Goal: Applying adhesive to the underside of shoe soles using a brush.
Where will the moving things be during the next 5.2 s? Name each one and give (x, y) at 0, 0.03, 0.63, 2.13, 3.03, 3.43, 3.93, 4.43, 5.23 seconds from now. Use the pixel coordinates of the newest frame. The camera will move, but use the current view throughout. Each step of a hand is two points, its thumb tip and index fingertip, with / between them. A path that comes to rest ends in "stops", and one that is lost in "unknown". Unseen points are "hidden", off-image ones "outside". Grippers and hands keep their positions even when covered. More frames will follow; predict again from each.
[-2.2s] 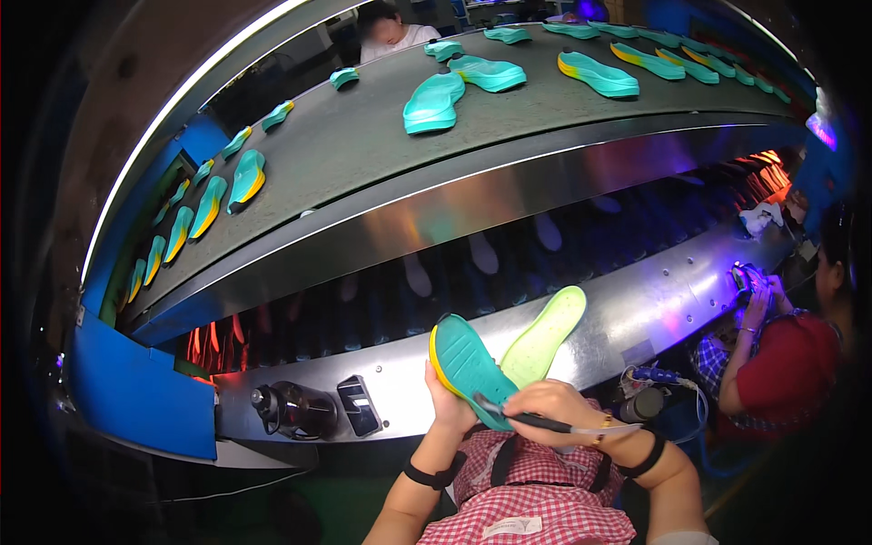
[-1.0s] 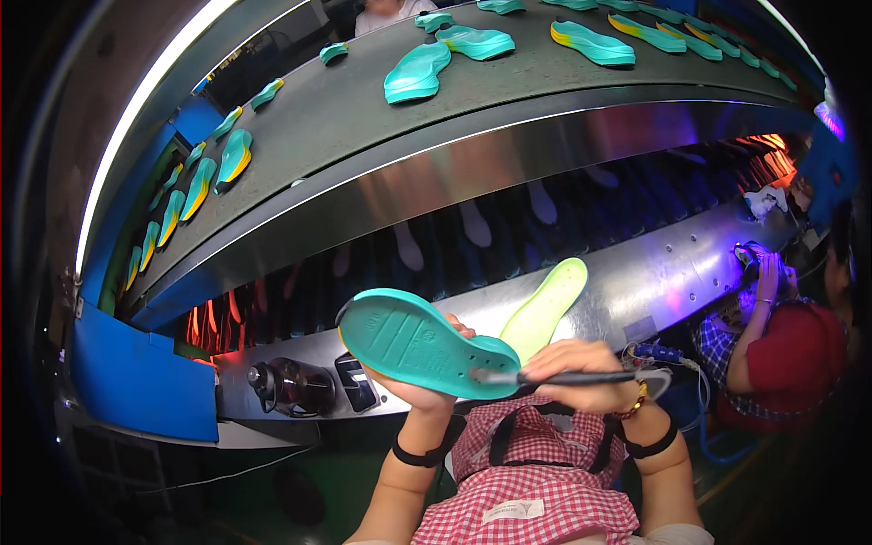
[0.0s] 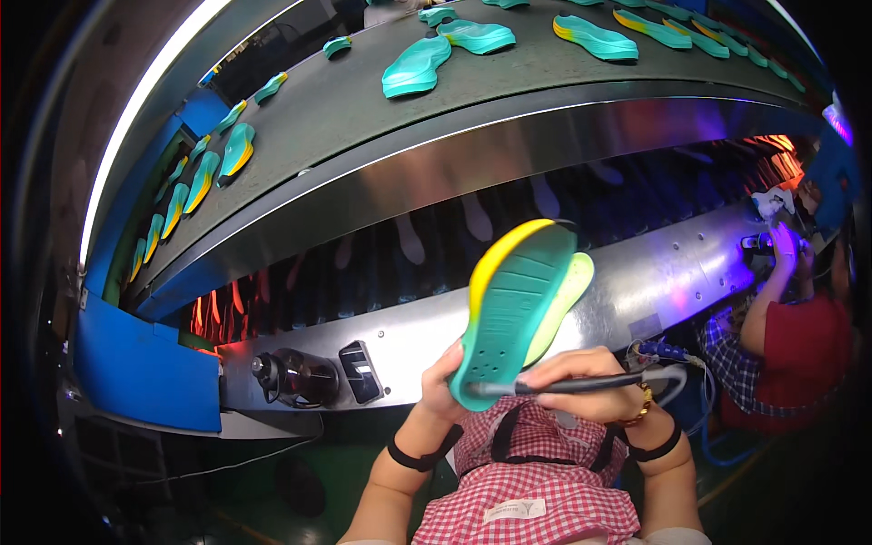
black-handled glue brush: (565, 387) (563, 388) (594, 387) (583, 378) (577, 394) (587, 380) (606, 398) (624, 378) (589, 356)
teal and yellow shoe sole: (511, 311) (521, 314) (528, 370) (471, 344) (484, 288) (499, 279) (562, 345) (549, 348) (544, 315)
left hand: (448, 345)/(494, 325) (454, 345)/(499, 328) (489, 364)/(517, 361) (402, 329)/(470, 293) (440, 325)/(492, 287) (442, 315)/(493, 283) (529, 337)/(552, 331) (522, 342)/(539, 338) (504, 322)/(536, 316)
right hand: (542, 410)/(530, 394) (541, 411)/(529, 395) (580, 411)/(562, 403) (559, 399)/(551, 382) (560, 403)/(549, 387) (570, 404)/(562, 390) (604, 409)/(575, 407) (620, 382)/(601, 379) (580, 360)/(572, 349)

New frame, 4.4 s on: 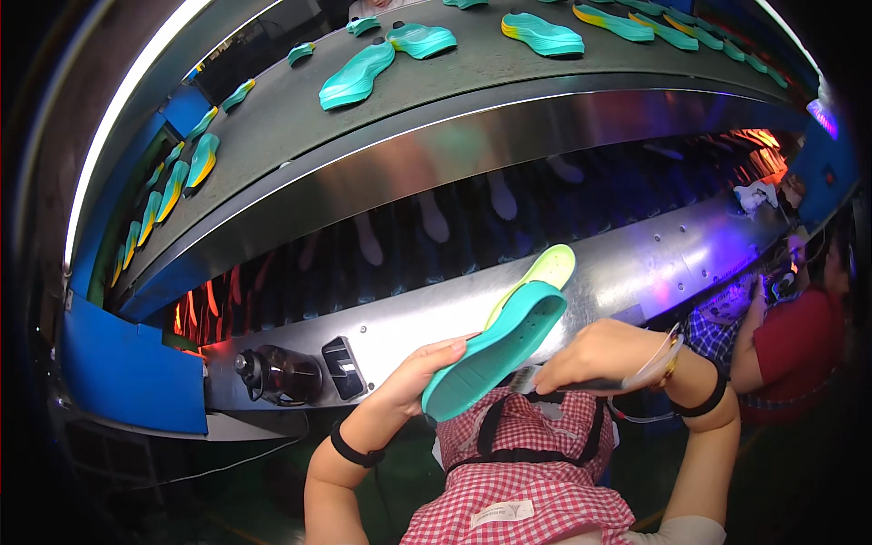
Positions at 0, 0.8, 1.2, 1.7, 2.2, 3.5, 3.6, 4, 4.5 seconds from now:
black-handled glue brush: (572, 383) (538, 359) (540, 337) (520, 366) (615, 325) (594, 309) (593, 313) (557, 308) (582, 362)
teal and yellow shoe sole: (496, 350) (497, 316) (488, 319) (493, 320) (400, 182) (246, 121) stops
teal and yellow shoe sole: (356, 76) (356, 76) (356, 76) (356, 76) (356, 76) (420, 305) (469, 316) (526, 336) (503, 344)
left hand: (467, 344)/(489, 339) (456, 322)/(491, 316) (457, 327)/(487, 317) (462, 327)/(491, 320) (347, 212)/(405, 184) (396, 318)/(450, 291) (443, 326)/(486, 310) (475, 324)/(531, 310) (449, 330)/(513, 317)
right hand: (569, 387)/(549, 383) (529, 362)/(520, 352) (531, 335)/(527, 325) (514, 372)/(511, 356) (627, 331)/(614, 316) (597, 313)/(594, 299) (589, 317)/(587, 304) (540, 317)/(536, 303) (571, 374)/(558, 357)

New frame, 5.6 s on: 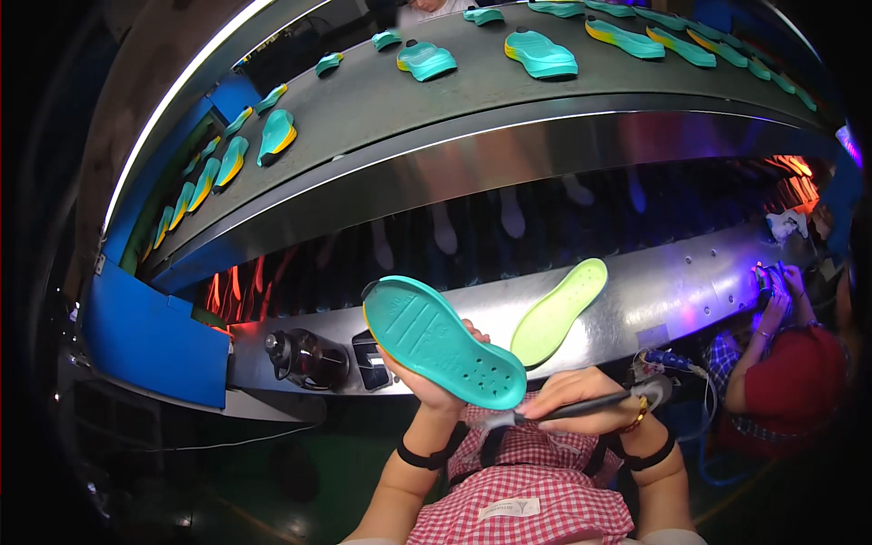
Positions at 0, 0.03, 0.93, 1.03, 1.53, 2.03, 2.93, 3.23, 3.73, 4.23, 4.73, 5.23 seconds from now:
black-handled glue brush: (561, 411) (563, 411) (561, 411) (570, 412) (592, 398) (589, 374) (579, 355) (544, 398) (570, 411) (572, 397) (560, 390) (564, 378)
teal and yellow shoe sole: (441, 343) (441, 342) (538, 332) (540, 342) (528, 356) (519, 333) (516, 357) (492, 341) (482, 335) (465, 308) (483, 286) (494, 278)
left hand: (377, 347)/(449, 313) (375, 347)/(446, 313) (481, 351)/(516, 339) (488, 357)/(522, 348) (494, 346)/(520, 348) (456, 327)/(499, 333) (462, 324)/(535, 320) (436, 326)/(503, 311) (415, 322)/(482, 295) (404, 305)/(466, 272) (444, 324)/(494, 293) (441, 314)/(486, 287)
right hand: (549, 422)/(536, 407) (554, 429)/(539, 415) (548, 425)/(531, 415) (561, 427)/(542, 413) (587, 408)/(565, 403) (586, 385)/(568, 373) (567, 365)/(559, 351) (538, 401)/(533, 390) (555, 424)/(544, 411) (560, 411)/(549, 397) (552, 401)/(542, 388) (556, 393)/(546, 380)

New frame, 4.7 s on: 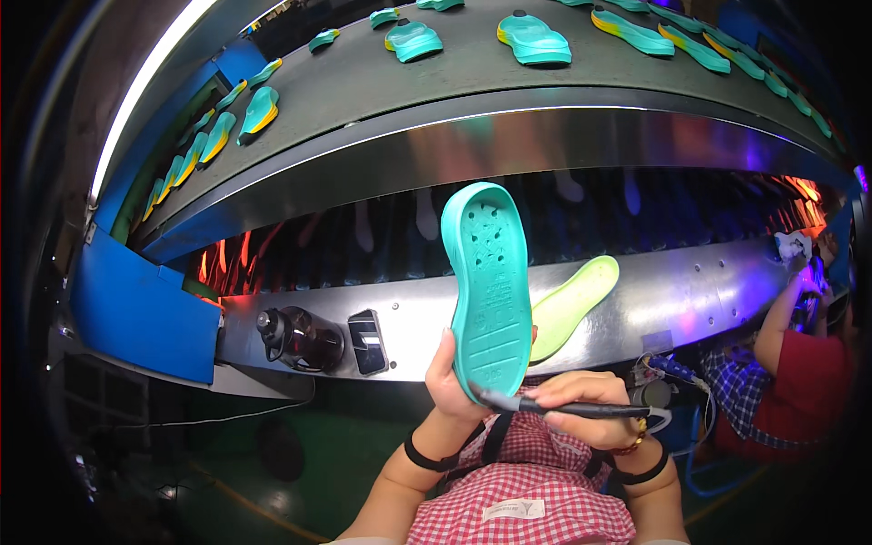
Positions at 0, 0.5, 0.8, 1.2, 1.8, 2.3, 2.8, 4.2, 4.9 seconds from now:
black-handled glue brush: (561, 407) (567, 397) (574, 409) (576, 408) (596, 381) (567, 342) (569, 321) (549, 342) (598, 327)
teal and yellow shoe sole: (489, 293) (500, 283) (535, 304) (548, 354) (525, 350) (538, 328) (534, 325) (523, 310) (519, 309)
left hand: (442, 327)/(498, 296) (440, 317)/(490, 287) (466, 310)/(519, 301) (517, 342)/(540, 343) (501, 346)/(522, 339) (511, 322)/(532, 318) (514, 327)/(529, 317) (507, 312)/(525, 305) (483, 310)/(521, 305)
right hand: (552, 418)/(542, 403) (558, 411)/(549, 398) (564, 433)/(550, 425) (582, 417)/(556, 410) (594, 390)/(576, 379) (547, 349)/(542, 349) (550, 320)/(550, 330) (538, 355)/(546, 321) (599, 327)/(587, 309)

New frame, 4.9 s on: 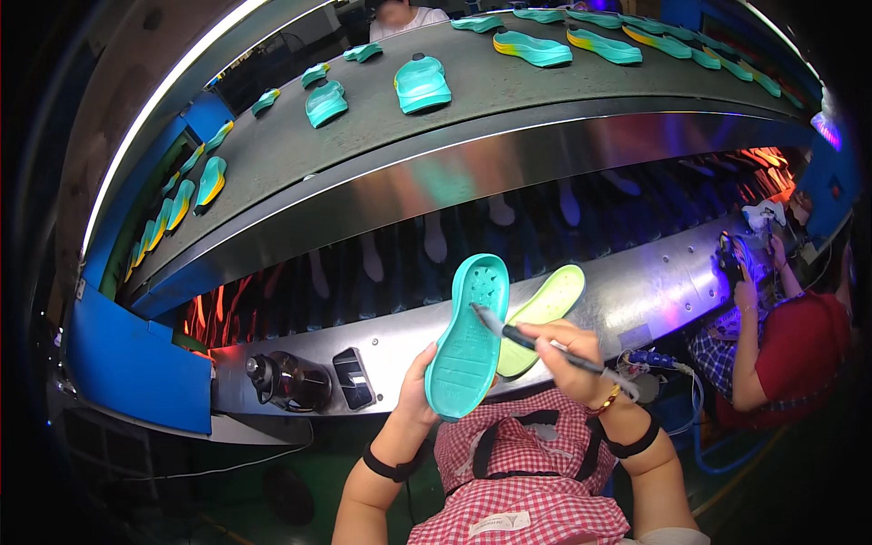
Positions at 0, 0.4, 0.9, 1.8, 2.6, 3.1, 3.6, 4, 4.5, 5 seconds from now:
black-handled glue brush: (541, 346) (555, 352) (612, 321) (595, 310) (587, 323) (605, 309) (605, 309) (585, 329) (545, 360) (576, 377)
teal and yellow shoe sole: (467, 338) (464, 335) (413, 295) (255, 136) stops
teal and yellow shoe sole: (326, 104) (326, 104) (326, 104) (326, 104) (415, 81) (400, 139) (488, 309) (539, 359) (519, 348) (537, 355)
teal and yellow shoe sole: (422, 84) (422, 84) (422, 84) (422, 84) (471, 62) (500, 43) stops
left hand: (432, 343)/(471, 333) (428, 342)/(469, 332) (368, 321)/(409, 292) (295, 99)/(299, 114) (432, 109)/(419, 107) (343, 173)/(344, 159) (516, 335)/(530, 311) (478, 344)/(538, 323) (468, 345)/(516, 321) (485, 334)/(537, 315)
right hand: (541, 347)/(528, 331) (575, 349)/(547, 343) (649, 313)/(626, 308) (626, 302)/(607, 301) (608, 321)/(590, 312) (602, 316)/(593, 299) (597, 314)/(588, 302) (579, 334)/(571, 322) (541, 366)/(535, 351) (568, 384)/(556, 372)

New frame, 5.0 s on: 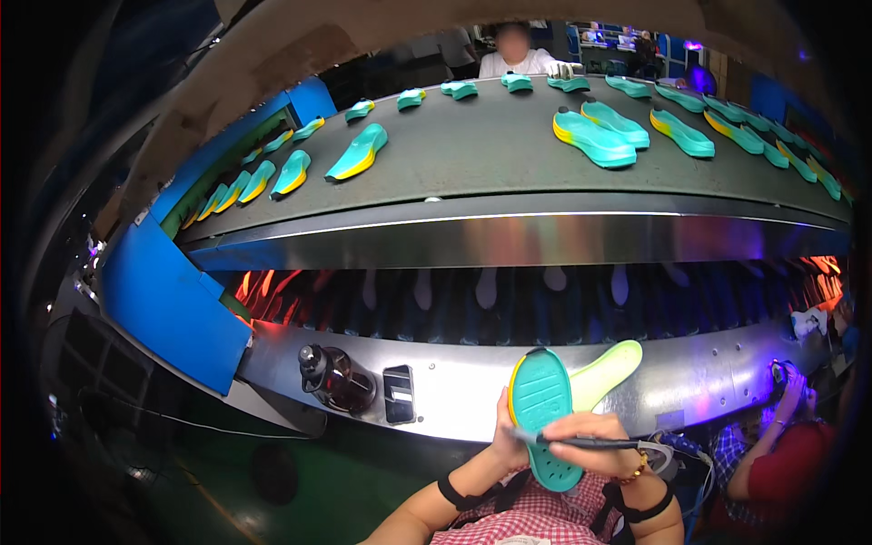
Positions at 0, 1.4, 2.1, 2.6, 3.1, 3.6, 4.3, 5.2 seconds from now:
black-handled glue brush: (572, 441) (592, 448) (585, 433) (601, 465) (610, 459) (613, 458) (596, 434) (617, 455)
teal and yellow shoe sole: (545, 418) (498, 382) (536, 355) (579, 398) (567, 421) (516, 397) (534, 416) (522, 389)
left hand: (507, 388)/(555, 385) (431, 378)/(509, 352) (475, 392)/(535, 369) (531, 404)/(562, 400) (536, 406)/(556, 413) (473, 370)/(529, 360) (474, 379)/(542, 374) (448, 371)/(521, 347)
right hand: (564, 445)/(558, 433) (577, 462)/(572, 447) (582, 445)/(575, 427) (588, 475)/(577, 463) (610, 469)/(593, 461) (600, 464)/(597, 447) (579, 444)/(579, 431) (590, 471)/(587, 457)

